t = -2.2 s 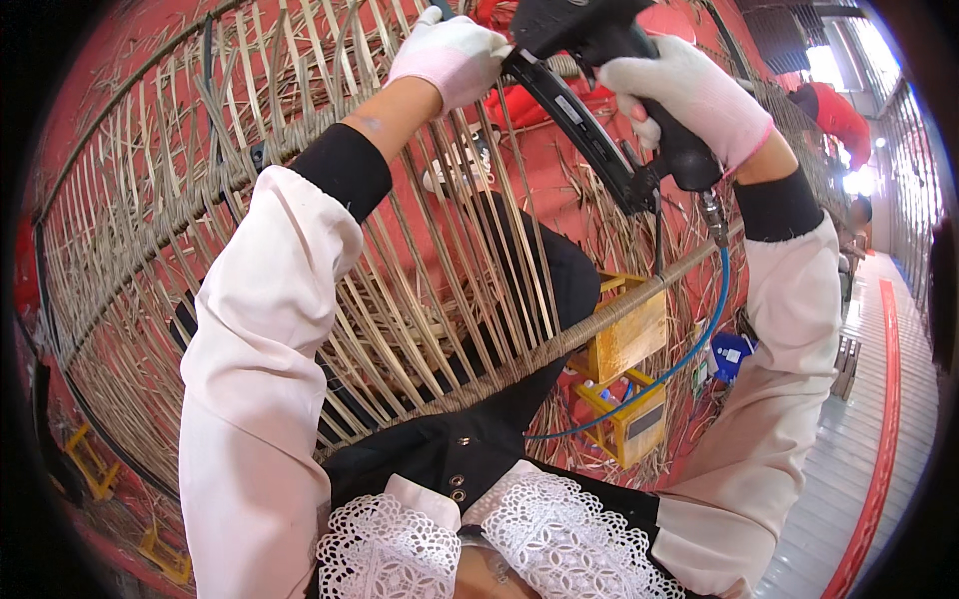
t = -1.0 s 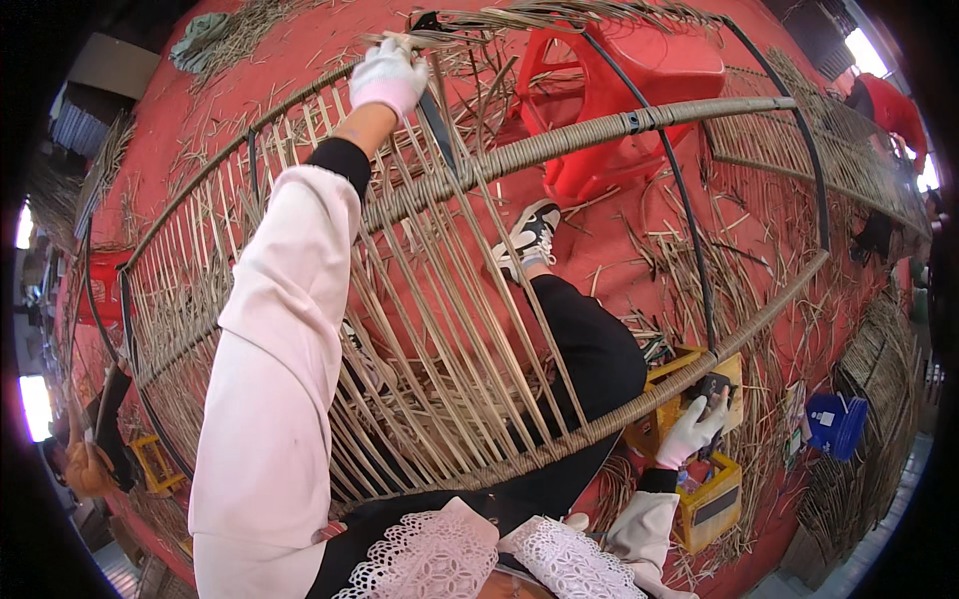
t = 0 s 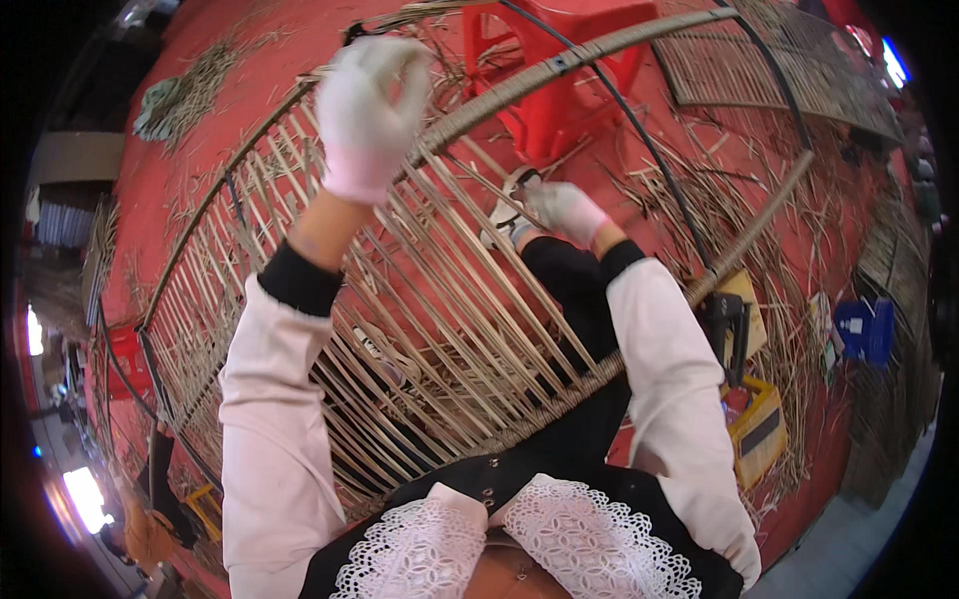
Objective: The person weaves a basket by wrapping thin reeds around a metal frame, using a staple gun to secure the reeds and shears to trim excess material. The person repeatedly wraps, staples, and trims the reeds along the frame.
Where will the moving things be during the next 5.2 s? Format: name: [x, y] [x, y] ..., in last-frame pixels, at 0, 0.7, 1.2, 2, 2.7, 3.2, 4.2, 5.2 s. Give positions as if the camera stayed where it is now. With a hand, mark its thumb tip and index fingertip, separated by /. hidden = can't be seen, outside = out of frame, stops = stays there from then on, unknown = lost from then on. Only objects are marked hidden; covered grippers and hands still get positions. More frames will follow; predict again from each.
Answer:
metal basket frame with woven reeds: [390, 217] [391, 242] [397, 256] [373, 243] [358, 218] [362, 218] [430, 184] [395, 259]
black pneumatic staple gun: [727, 329] [727, 329] [727, 329] [727, 329] [727, 329] [727, 329] [722, 323] [477, 109]
long thin reed strand: [487, 183] [508, 221] [505, 230] [593, 304] [533, 212] [530, 227] [524, 239] [555, 243]
left hand: [417, 66]/[420, 55] [584, 335]/[575, 324] [629, 348]/[626, 338] [562, 427]/[566, 420] [476, 168]/[450, 145] [465, 136]/[447, 124] [447, 113]/[443, 113] [455, 113]/[457, 119]
right hand: [527, 220]/[516, 210] [630, 354]/[620, 330] [610, 388]/[612, 381] [608, 243]/[592, 253] [422, 120]/[429, 111] [476, 143]/[466, 137] [708, 343]/[724, 334] [505, 103]/[537, 116]

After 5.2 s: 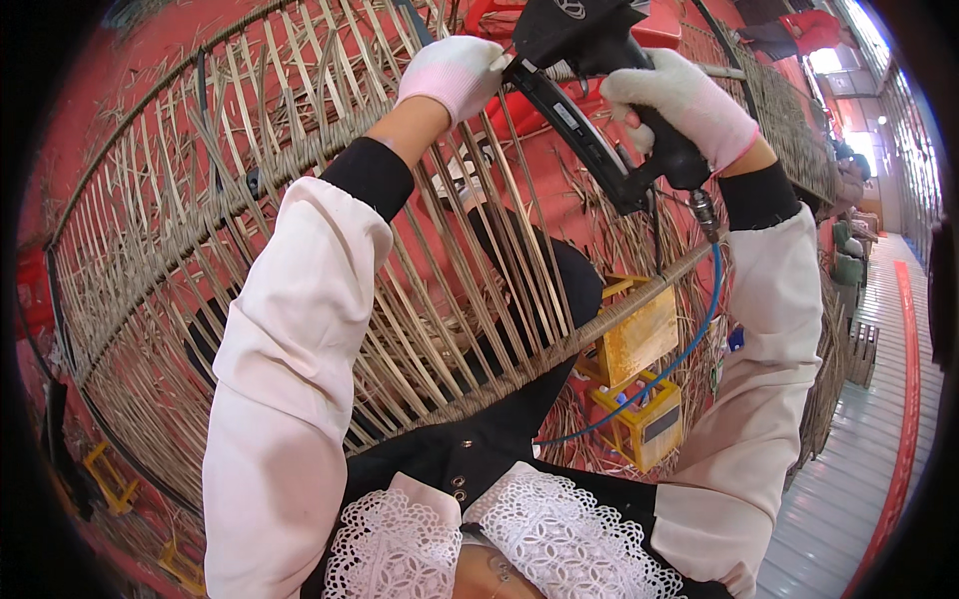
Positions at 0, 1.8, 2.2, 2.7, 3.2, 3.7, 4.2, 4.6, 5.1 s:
metal basket frame with woven reeds: [382, 195] [482, 164] [497, 149] [458, 136] [482, 140] [467, 151] [454, 152] [455, 155] [446, 156]
black pneumatic staple gun: [602, 87] [651, 325] stops
silver metal shears: hidden [532, 325] [680, 373] [653, 172] [621, 126] [623, 124] [613, 118] [598, 118] [584, 116]
long thin reed strand: [532, 217] [534, 244] [575, 236] [575, 236] [579, 232] [576, 233] [587, 237] stops
left hand: [494, 65]/[486, 71] [558, 113]/[553, 75] [581, 289]/[591, 238] [590, 96]/[571, 74] [595, 86]/[570, 87] [565, 88]/[540, 80] [543, 71]/[510, 69] [559, 94]/[543, 91] [540, 89]/[523, 91]
right hand: [601, 89]/[619, 111] [527, 334]/[534, 328] [655, 391]/[664, 373] [643, 186]/[648, 144] [637, 148]/[635, 110] [633, 150]/[633, 104] [623, 150]/[623, 101] [620, 144]/[612, 98] [606, 145]/[597, 94]

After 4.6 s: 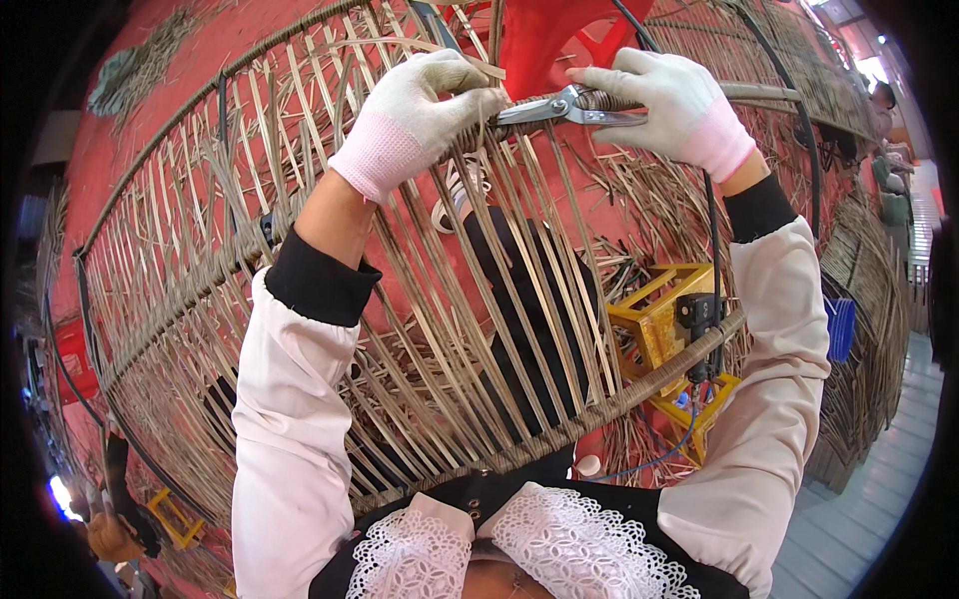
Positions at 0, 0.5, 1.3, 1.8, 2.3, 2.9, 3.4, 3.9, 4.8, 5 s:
metal basket frame with woven reeds: [397, 202] [394, 203] [412, 195] [424, 189] [429, 190] [433, 190] [414, 201] stops
silver metal shears: [569, 105] [551, 108] [521, 105] [490, 117] [466, 121] [451, 135] [459, 135] [408, 137] [322, 187] [334, 174]
left hand: [500, 92]/[489, 93] [474, 95]/[464, 101] [406, 102]/[385, 117] [367, 118]/[354, 116] [349, 133]/[334, 135] [324, 144]/[314, 139] [332, 152]/[326, 146] [274, 154]/[263, 155] [234, 205]/[246, 204] [234, 201]/[245, 206]
right hand: [607, 131]/[578, 76] [589, 136]/[557, 76] [553, 140]/[523, 76] [537, 149]/[491, 83] [505, 159]/[466, 91] [493, 167]/[453, 102] [487, 164]/[451, 105] [442, 171]/[408, 111] [375, 197]/[324, 148] [381, 192]/[319, 148]

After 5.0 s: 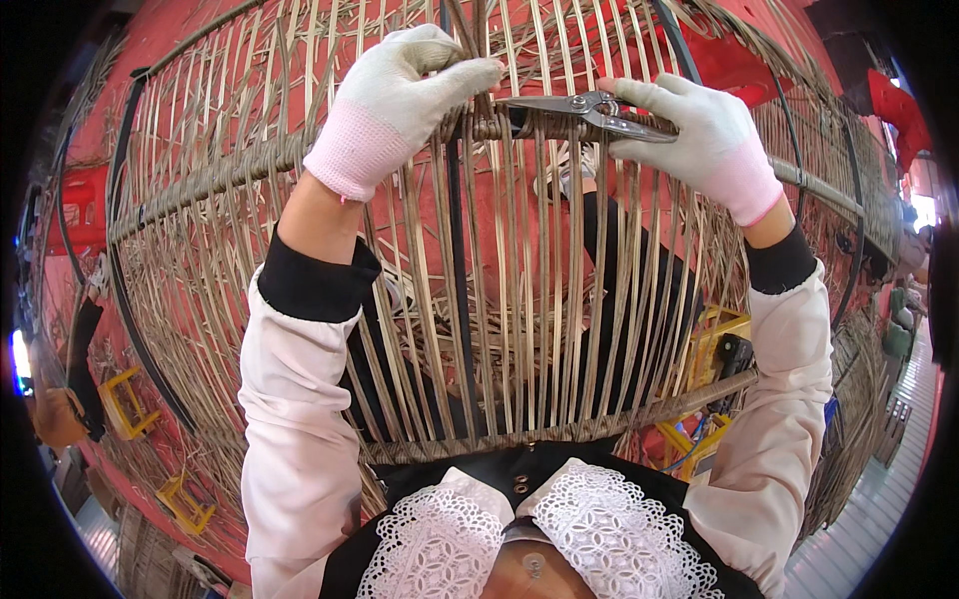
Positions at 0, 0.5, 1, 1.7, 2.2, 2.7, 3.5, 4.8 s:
silver metal shears: [592, 108] [582, 108] [537, 102] [511, 111] [467, 111] [441, 101] [370, 113] [300, 125]
left hand: [493, 68]/[475, 81] [466, 76]/[441, 73] [412, 65]/[380, 76] [380, 77]/[363, 70] [354, 77]/[345, 89] [320, 88]/[309, 89] [281, 112]/[283, 111] [218, 131]/[216, 135]
right hand: [623, 147]/[598, 79] [603, 148]/[587, 81] [571, 145]/[556, 75] [553, 143]/[526, 78] [511, 141]/[491, 74] [476, 139]/[458, 74] [421, 138]/[382, 75] [330, 149]/[316, 87]

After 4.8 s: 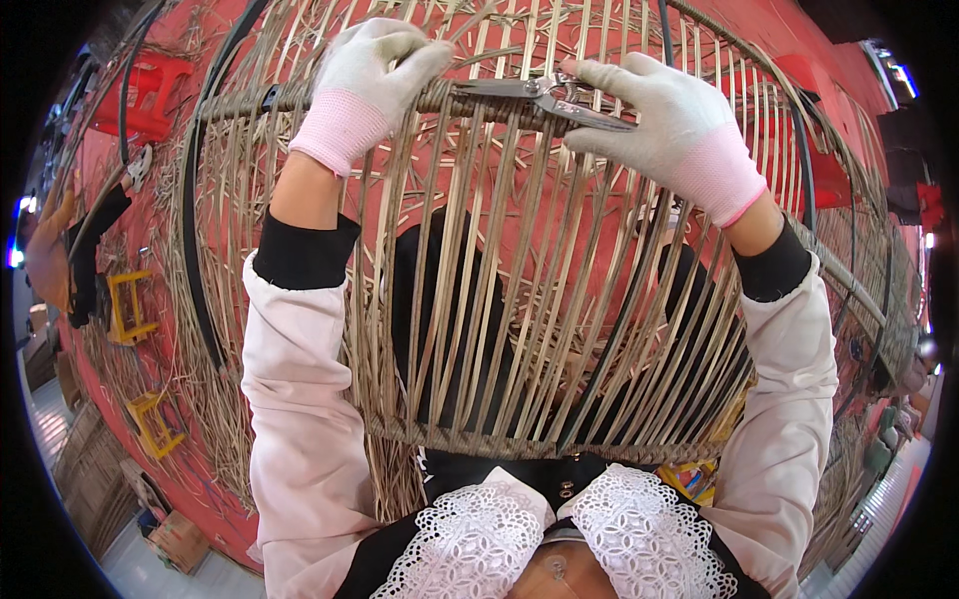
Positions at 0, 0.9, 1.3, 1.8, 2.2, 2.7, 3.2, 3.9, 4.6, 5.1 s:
silver metal shears: [548, 93] [495, 59] [444, 75] [427, 68] [423, 70] [413, 64] [395, 68] [333, 70] [290, 82] [303, 76]
left hand: [428, 47]/[409, 51] [362, 45]/[354, 53] [354, 52]/[357, 50] [333, 53]/[337, 50] [335, 56]/[341, 49] [305, 52]/[318, 58] [282, 60]/[299, 46] [252, 67]/[256, 59] [240, 79]/[257, 61] [236, 87]/[250, 63]
right hand: [577, 133]/[578, 67] [508, 108]/[513, 49] [472, 107]/[477, 46] [452, 103]/[458, 38] [453, 102]/[453, 34] [443, 95]/[447, 37] [404, 100]/[424, 46] [348, 101]/[370, 38] [311, 98]/[324, 47] [311, 98]/[327, 55]

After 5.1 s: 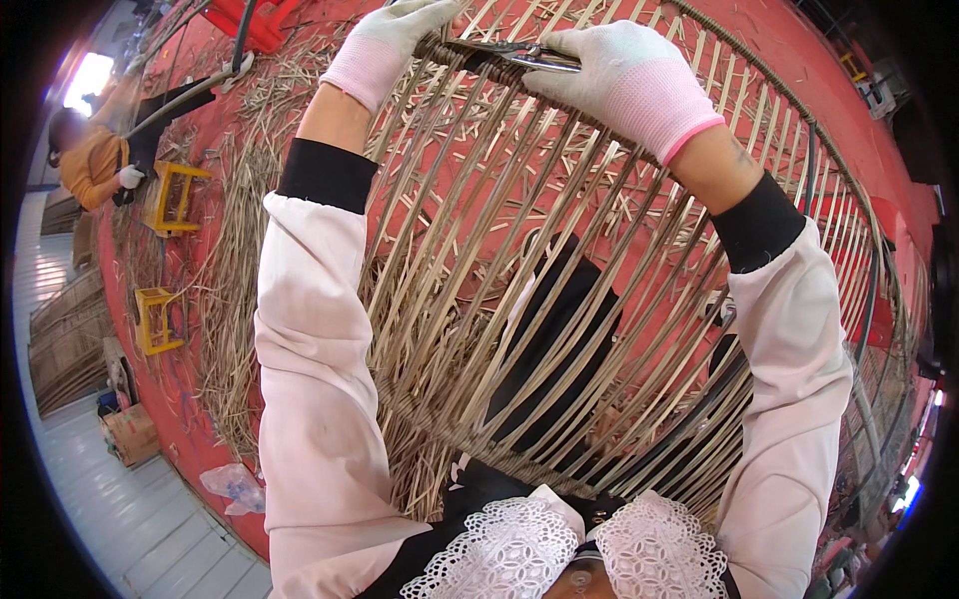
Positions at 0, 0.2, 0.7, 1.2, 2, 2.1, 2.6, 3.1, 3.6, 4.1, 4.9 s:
metal basket frame with woven reeds: [667, 225] [667, 225] [667, 225] [667, 225] [667, 225] [667, 225] [667, 225] [667, 225] [667, 225] [613, 185] [699, 242]
silver metal shears: [524, 54] [526, 57] [515, 52] [515, 57] [489, 46] [489, 46] [480, 39] [470, 37] [432, 32] [443, 6] [900, 431]
left hand: [423, 24]/[446, 9] [411, 24]/[436, 7] [412, 23]/[435, 6] [415, 13]/outside [403, 22]/[416, 13] [380, 11]/outside [410, 17]/[401, 12] [384, 12]/[386, 17] [372, 2]/[381, 2] outside outside
right hand: [533, 82]/[551, 46] [536, 84]/[557, 46] [534, 81]/[552, 37] [528, 86]/[553, 53] [495, 65]/[524, 43] [496, 64]/[524, 48] [491, 63]/[523, 42] [471, 54]/[505, 37] [448, 49]/[486, 37] [466, 21]/[482, 4] [887, 423]/[898, 420]

